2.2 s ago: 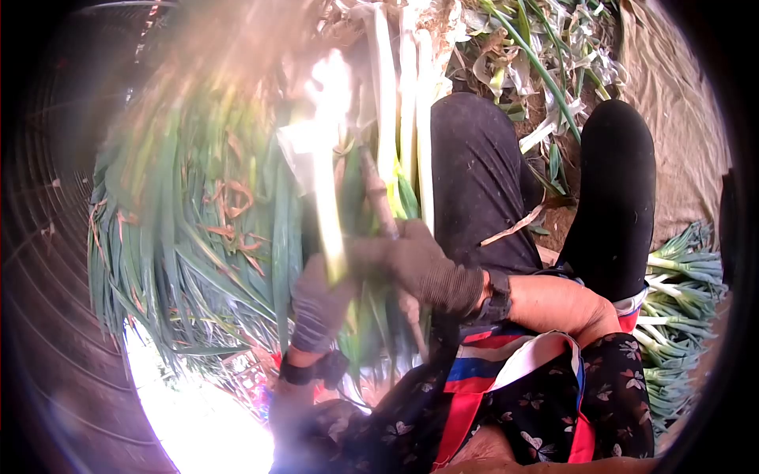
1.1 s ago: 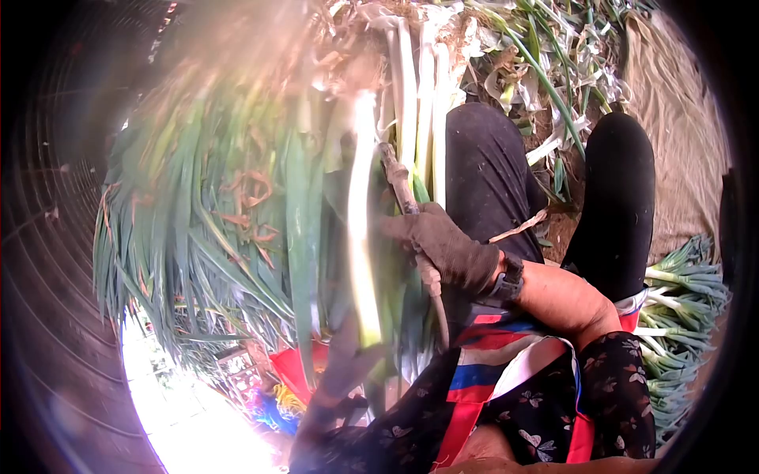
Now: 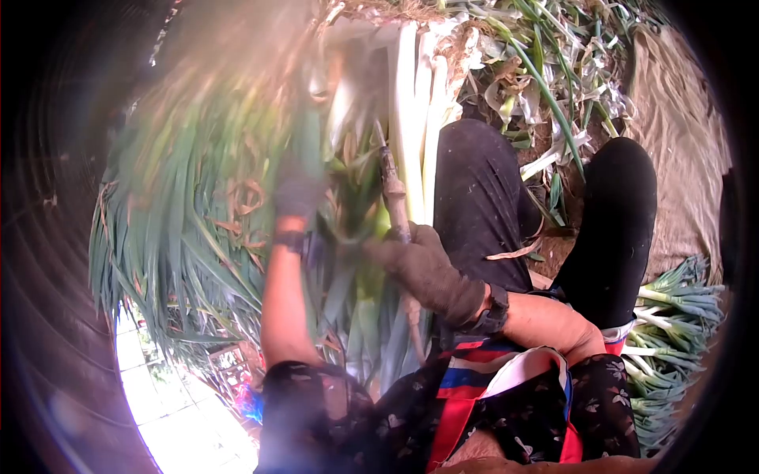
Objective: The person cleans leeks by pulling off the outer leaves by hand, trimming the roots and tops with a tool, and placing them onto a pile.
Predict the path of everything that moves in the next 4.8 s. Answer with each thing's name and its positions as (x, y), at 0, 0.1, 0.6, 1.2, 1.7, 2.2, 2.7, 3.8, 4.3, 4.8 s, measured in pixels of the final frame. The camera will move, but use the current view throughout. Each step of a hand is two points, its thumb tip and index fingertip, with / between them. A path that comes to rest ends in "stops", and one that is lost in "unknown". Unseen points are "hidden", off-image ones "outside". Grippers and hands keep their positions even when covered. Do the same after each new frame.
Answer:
air-nozzle peeling tool with hose: (395, 199) (393, 197) (400, 190) (399, 194) (392, 214) (351, 255) (331, 182) (422, 133) (401, 205) (398, 200)
leafy leek scrap with pale stalk: (306, 160) (314, 154) (315, 196) (266, 111) (240, 130) (231, 142) (210, 122) (507, 56) stops
slender leek: hidden hidden hidden hidden hidden hidden hidden hidden (373, 139) (350, 223)
left hand: (339, 177)/(300, 155) (335, 171)/(308, 162) (345, 209)/(340, 194) (278, 74)/(284, 68) (246, 99)/(255, 95) (220, 117)/(232, 111) (225, 86)/(228, 73) (336, 161)/(336, 154) (372, 165)/(357, 155) (348, 264)/(346, 251)
right hand: (370, 247)/(375, 251) (371, 245)/(375, 249) (378, 224)/(376, 232) (378, 226)/(378, 240) (371, 263)/(380, 262) (355, 315)/(361, 304) (340, 231)/(343, 227) (382, 184)/(390, 193) (373, 241)/(384, 251) (381, 244)/(369, 239)

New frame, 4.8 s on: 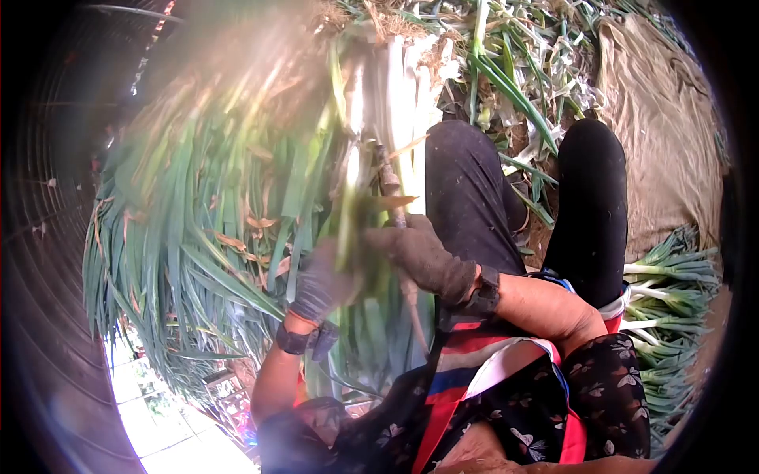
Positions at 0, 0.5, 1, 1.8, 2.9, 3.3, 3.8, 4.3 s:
air-nozzle peeling tool with hose: (393, 196) (377, 166) (388, 150) (364, 270) (360, 251) (363, 236) (377, 217) (365, 253)
slender leek: (347, 225) (348, 240) (337, 228) (363, 174) stops
white-stemmed leek: hidden hidden hidden (324, 213) (324, 213) (324, 213) (329, 189) (327, 268)
left hand: (350, 262)/(346, 250) (350, 276)/(348, 258) (345, 264)/(341, 250) (323, 262)/(312, 250) (298, 217)/(300, 215) (273, 122)/(277, 117) (340, 208)/(322, 190) (340, 292)/(326, 275)
right hand: (381, 238)/(368, 235) (354, 185)/(349, 194) (368, 182)/(369, 187) (360, 323)/(374, 326) (353, 303)/(367, 308) (351, 285)/(365, 289) (367, 263)/(369, 268) (355, 300)/(361, 301)

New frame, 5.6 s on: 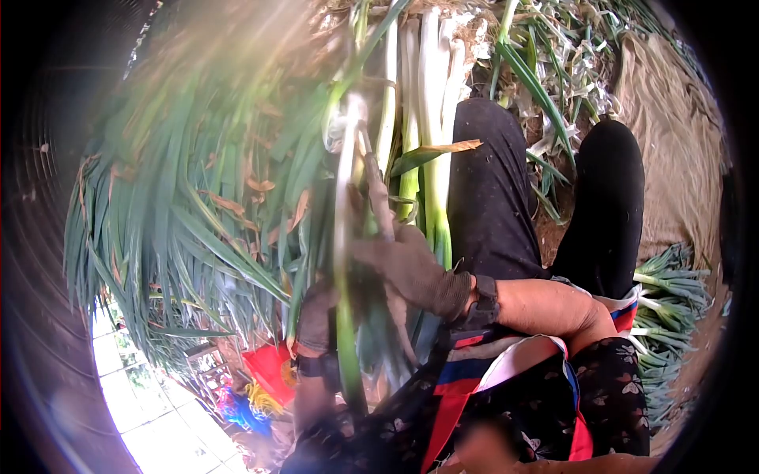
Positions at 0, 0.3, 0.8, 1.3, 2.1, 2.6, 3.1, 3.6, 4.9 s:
air-nozzle peeling tool with hose: (378, 196) (378, 209) (468, 144) (411, 198) (405, 179) (406, 186) (390, 196) (383, 161) (388, 180)
white-stemmed leek: (343, 273) (342, 261) (394, 139) (416, 165) stops
pale green leek: hidden hidden hidden (327, 118) (335, 123) (343, 117) (365, 127) stops
thick leafy leek: hidden hidden hidden hidden hidden hidden hidden (335, 127) (356, 104)
left hand: (336, 287)/(354, 278) (339, 310)/(353, 299) (384, 207)/(383, 200) (313, 160)/(307, 145) (370, 158)/(350, 158) (288, 73)/(282, 78) (319, 115)/(306, 115) (344, 170)/(343, 158) (357, 121)/(345, 108)
right hand: (356, 241)/(360, 247) (362, 251)/(363, 239) (423, 198)/(411, 203) (387, 254)/(384, 253) (382, 234)/(378, 236) (384, 243)/(383, 251) (373, 247)/(370, 249) (358, 197)/(365, 211) (361, 229)/(359, 230)

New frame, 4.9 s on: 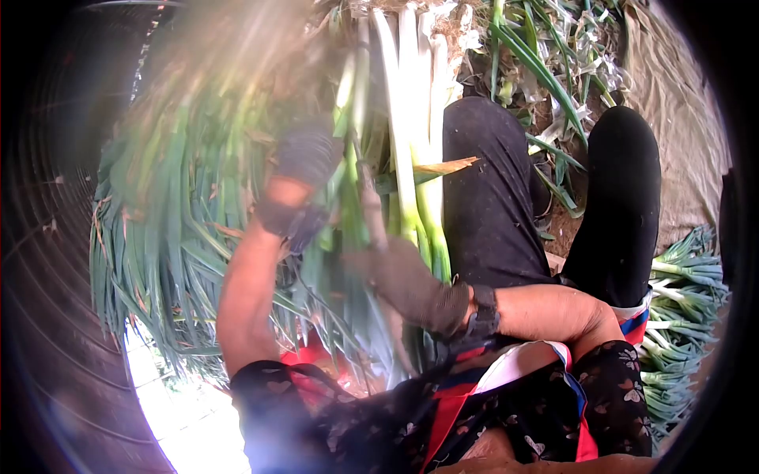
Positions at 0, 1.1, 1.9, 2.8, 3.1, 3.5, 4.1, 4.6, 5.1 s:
air-nozzle peeling tool with hose: (371, 207) (360, 224) (350, 185) (335, 246) (336, 210) (328, 184) (334, 213) (384, 193) (382, 158)
thick leafy leek: (339, 122) (327, 143) (320, 192) (315, 183) (310, 198) (306, 247) (296, 262) (332, 218) (319, 208)
left hand: (341, 142)/(328, 129) (320, 160)/(306, 147) (335, 247)/(322, 231) (315, 202)/(312, 186) (319, 226)/(313, 207) (339, 299)/(320, 269) (318, 314)/(306, 279) (346, 254)/(338, 222) (369, 289)/(371, 272)
right hand: (346, 262)/(348, 258) (338, 281)/(345, 278) (332, 230)/(338, 244) (319, 298)/(336, 297) (316, 262)/(328, 261) (324, 238)/(315, 232) (324, 271)/(322, 267) (358, 262)/(356, 259) (358, 212)/(354, 218)

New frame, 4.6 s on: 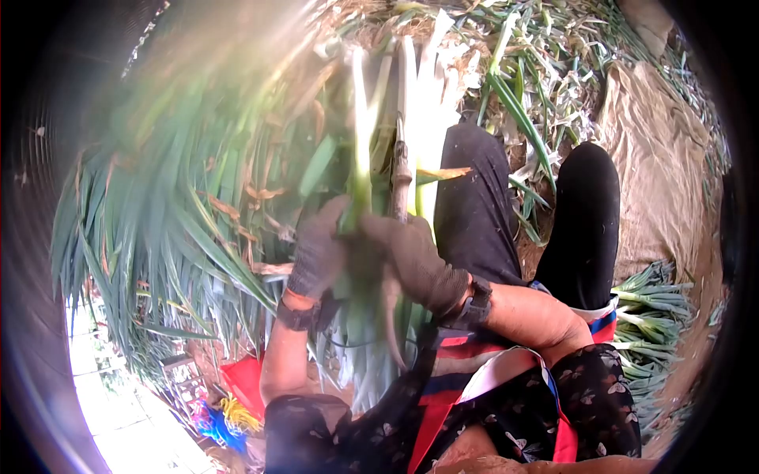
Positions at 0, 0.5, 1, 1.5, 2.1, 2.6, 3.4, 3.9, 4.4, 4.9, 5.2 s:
air-nozzle peeling tool with hose: (401, 178) (406, 147) (398, 116) (329, 196) (333, 208) (342, 191) (317, 139) (312, 129) (344, 195) (424, 165) (427, 168)
thick leafy leek: (362, 184) (364, 164) (384, 132) (384, 132) (384, 132) (384, 132) (384, 132) (384, 132) (384, 132) hidden hidden
thick white-stemmed leek: hidden hidden (264, 106) (302, 145) (315, 145) (316, 163) (304, 209) (299, 226) (300, 178) (368, 191) (377, 218)
left hand: (351, 233)/(350, 202) (371, 267)/(375, 251) (270, 125)/(251, 113) (299, 161)/(294, 135) (317, 160)/(310, 139) (322, 178)/(312, 161) (305, 236)/(312, 227) (294, 235)/(306, 239) (299, 181)/(304, 177) (367, 227)/(366, 223) (380, 253)/(372, 251)
right hand: (367, 237)/(362, 237) (378, 188)/(370, 196) (379, 176)/(371, 158) (305, 241)/(314, 250) (312, 251)/(322, 245) (314, 228)/(319, 241) (317, 204)/(302, 188) (308, 179)/(295, 172) (326, 253)/(331, 256) (399, 220)/(395, 233) (420, 223)/(416, 234)

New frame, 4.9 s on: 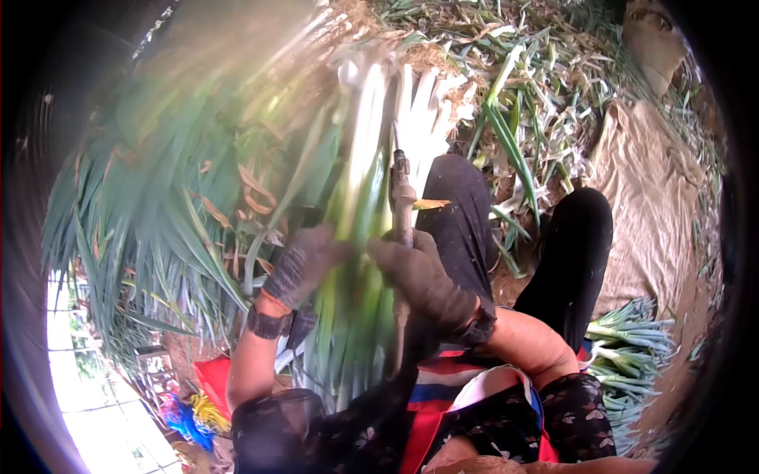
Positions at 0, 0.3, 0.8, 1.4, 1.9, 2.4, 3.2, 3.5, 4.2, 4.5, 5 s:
air-nozzle peeling tool with hose: (402, 196) (404, 198) (493, 198) hidden hidden hidden hidden hidden hidden hidden hidden
thick white-stemmed leek: (349, 213) (354, 240) (339, 252) (332, 244) (344, 240) (352, 236) hidden hidden hidden hidden hidden
bunch of peeled leeks: hidden hidden (400, 226) (400, 226) (400, 226) (400, 226) (396, 201) (404, 229) (434, 244) stops
loose green leek leaf: hidden hidden (361, 207) (384, 110) hidden hidden hidden hidden hidden hidden hidden
loose green leek leaf: hidden hidden hidden hidden (387, 152) (500, 70) hidden hidden hidden hidden hidden
handful of outer leek leaves: hidden hidden hidden hidden (320, 129) (320, 129) (339, 106) (445, 28) hidden hidden hidden
outer leek leaf with pale sheath: hidden hidden hidden hidden hidden hidden hidden hidden (385, 94) (452, 62) hidden
left hand: (344, 248)/(344, 243) (354, 273)/(347, 270) (339, 268)/(325, 270) (335, 264)/(322, 273) (344, 259)/(327, 266) (351, 258)/(336, 264) (397, 234)/(378, 193) (398, 295)/(390, 255) (441, 306)/(430, 273) (441, 310)/(431, 273) (444, 313)/(430, 276)
right hand: (372, 245)/(368, 256) (392, 250)/(388, 260) (476, 202)/(477, 207) (404, 133)/(396, 121) (391, 127)/(374, 92) outside (394, 41)/(395, 41) outside (480, 48)/(476, 41) (548, 58)/(539, 39) (560, 107)/(565, 99)

